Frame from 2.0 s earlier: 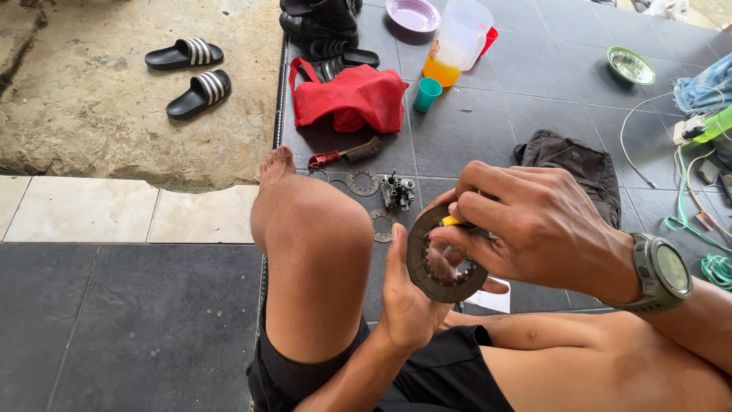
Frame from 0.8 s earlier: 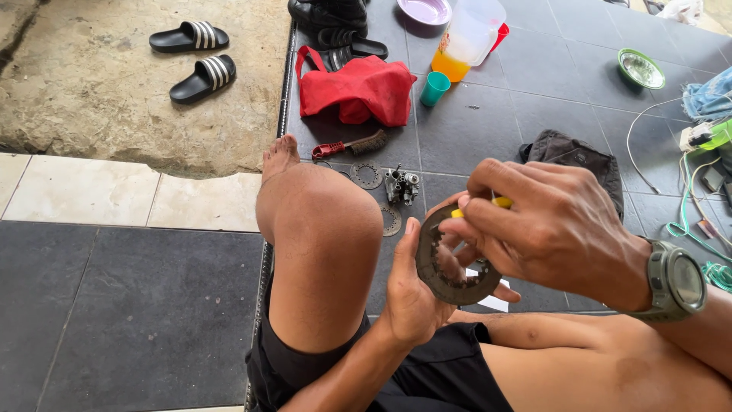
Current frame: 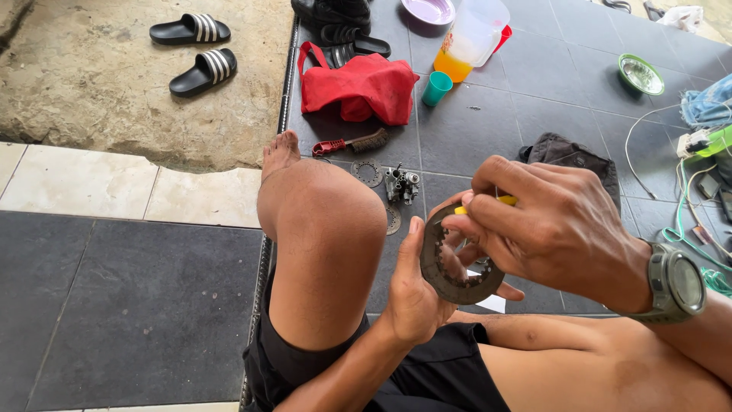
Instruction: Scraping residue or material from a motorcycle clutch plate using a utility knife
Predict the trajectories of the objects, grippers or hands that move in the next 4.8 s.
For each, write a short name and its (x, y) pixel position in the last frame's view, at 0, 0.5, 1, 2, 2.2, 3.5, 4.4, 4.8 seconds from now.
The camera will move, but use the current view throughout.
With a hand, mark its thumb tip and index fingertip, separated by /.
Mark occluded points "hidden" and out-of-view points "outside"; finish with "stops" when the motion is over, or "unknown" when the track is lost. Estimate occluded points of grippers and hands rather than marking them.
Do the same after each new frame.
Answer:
toothed ring clutch plate: (462, 254) (461, 254) (460, 253) (463, 257) (457, 254) (437, 245) (440, 261) (444, 261)
yellow utility knife: (483, 206) (484, 201) (479, 216) (496, 200) (523, 186) (524, 207) (531, 226) (533, 228)
left hand: (417, 216)/(473, 196) (416, 215)/(480, 193) (417, 215)/(477, 193) (418, 217)/(482, 193) (410, 219)/(479, 190) (380, 213)/(453, 184) (384, 226)/(456, 202) (386, 232)/(452, 200)
right hand: (454, 215)/(493, 225) (454, 210)/(493, 221) (446, 234)/(491, 234) (454, 214)/(506, 217) (479, 195)/(518, 198) (485, 223)/(527, 202) (491, 244)/(546, 245) (494, 240)/(546, 245)

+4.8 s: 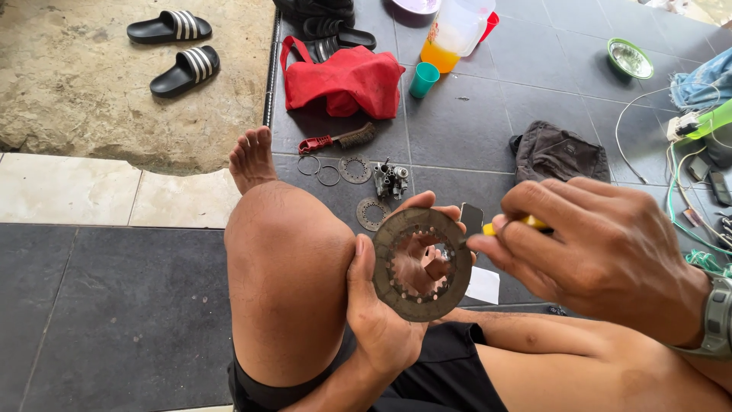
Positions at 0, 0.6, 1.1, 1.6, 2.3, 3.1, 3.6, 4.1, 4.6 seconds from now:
toothed ring clutch plate: (422, 263) (420, 258) (426, 258) (430, 257) (491, 256) (538, 254) (566, 254) (532, 248) (541, 249)
yellow utility knife: (511, 225) (515, 223) (521, 219) (522, 226) (587, 230) (599, 241) (616, 229) (628, 239) (598, 243)
left hand: (361, 235)/(430, 199) (358, 233)/(428, 193) (365, 231)/(434, 191) (365, 230)/(439, 189) (441, 232)/(490, 195) (492, 226)/(519, 209) (569, 236)/(573, 232) (523, 234)/(541, 214) (547, 245)/(552, 222)
right hand: (472, 239)/(526, 243) (473, 237)/(531, 245) (481, 235)/(532, 236) (483, 240)/(535, 235) (556, 237)/(576, 223) (556, 244)/(579, 252) (572, 233)/(598, 249) (595, 245)/(604, 192) (567, 242)/(573, 196)

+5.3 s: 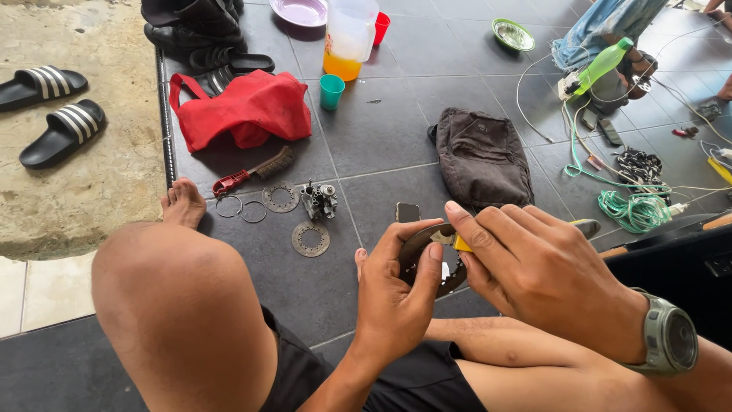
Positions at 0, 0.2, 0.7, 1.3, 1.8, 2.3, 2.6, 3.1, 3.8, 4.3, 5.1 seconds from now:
yellow utility knife: (475, 243) (476, 238) (470, 240) (477, 238) (467, 245) (466, 231) (463, 239) (461, 243) (458, 236) (457, 243) (492, 230)
left hand: (438, 247)/(443, 230) (436, 249)/(441, 227) (436, 247)/(440, 227) (423, 249)/(438, 223) (416, 246)/(437, 219) (416, 245)/(435, 217) (418, 246)/(435, 217) (418, 247)/(436, 217) (416, 249)/(431, 213) (427, 253)/(431, 214) (412, 235)/(421, 243)
right hand: (464, 248)/(447, 203) (470, 244)/(452, 216) (461, 250)/(446, 211) (465, 247)/(448, 205) (458, 246)/(464, 241) (459, 231)/(471, 234) (454, 238)/(466, 241) (454, 243)/(461, 240) (448, 240)/(458, 238) (450, 247)/(454, 238) (468, 246)/(475, 214)

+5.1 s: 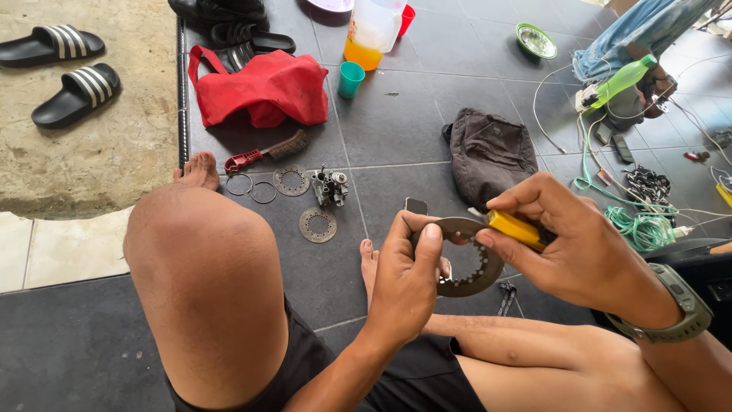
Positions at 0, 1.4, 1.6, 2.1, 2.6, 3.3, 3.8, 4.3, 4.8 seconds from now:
toothed ring clutch plate: (462, 256) (460, 239) (457, 236) (459, 238) (458, 237) (456, 237) (455, 235) (444, 233) (440, 230)
yellow utility knife: (516, 229) (501, 229) (487, 228) (487, 226) (484, 232) (484, 226) (475, 231) (468, 223) (454, 228)
left hand: (434, 226)/(441, 235) (433, 235)/(445, 217) (434, 233)/(444, 216) (436, 235)/(448, 218) (435, 234)/(447, 219) (432, 235)/(444, 222) (430, 232)/(443, 215) (419, 232)/(433, 216) (417, 231)/(426, 215)
right hand: (489, 242)/(500, 211) (479, 235)/(491, 213) (469, 234)/(471, 220) (469, 229)/(473, 219) (468, 234)/(472, 228) (464, 224)/(475, 223) (458, 231)/(465, 227) (451, 221)/(467, 226) (433, 231)/(452, 232)

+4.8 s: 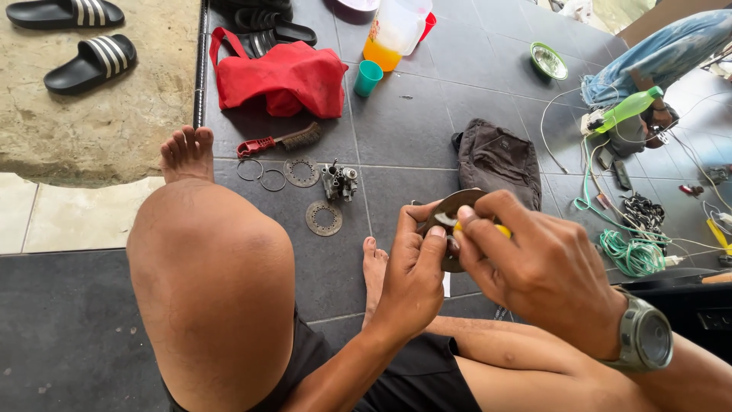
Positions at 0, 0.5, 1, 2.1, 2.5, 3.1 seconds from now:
yellow utility knife: (480, 228) (487, 223) (487, 223) (482, 221) (478, 222) (484, 213)
right hand: (459, 229)/(478, 231) (469, 222)/(484, 228) (469, 222)/(483, 225) (462, 218)/(481, 227) (458, 223)/(474, 224) (471, 216)/(481, 214)

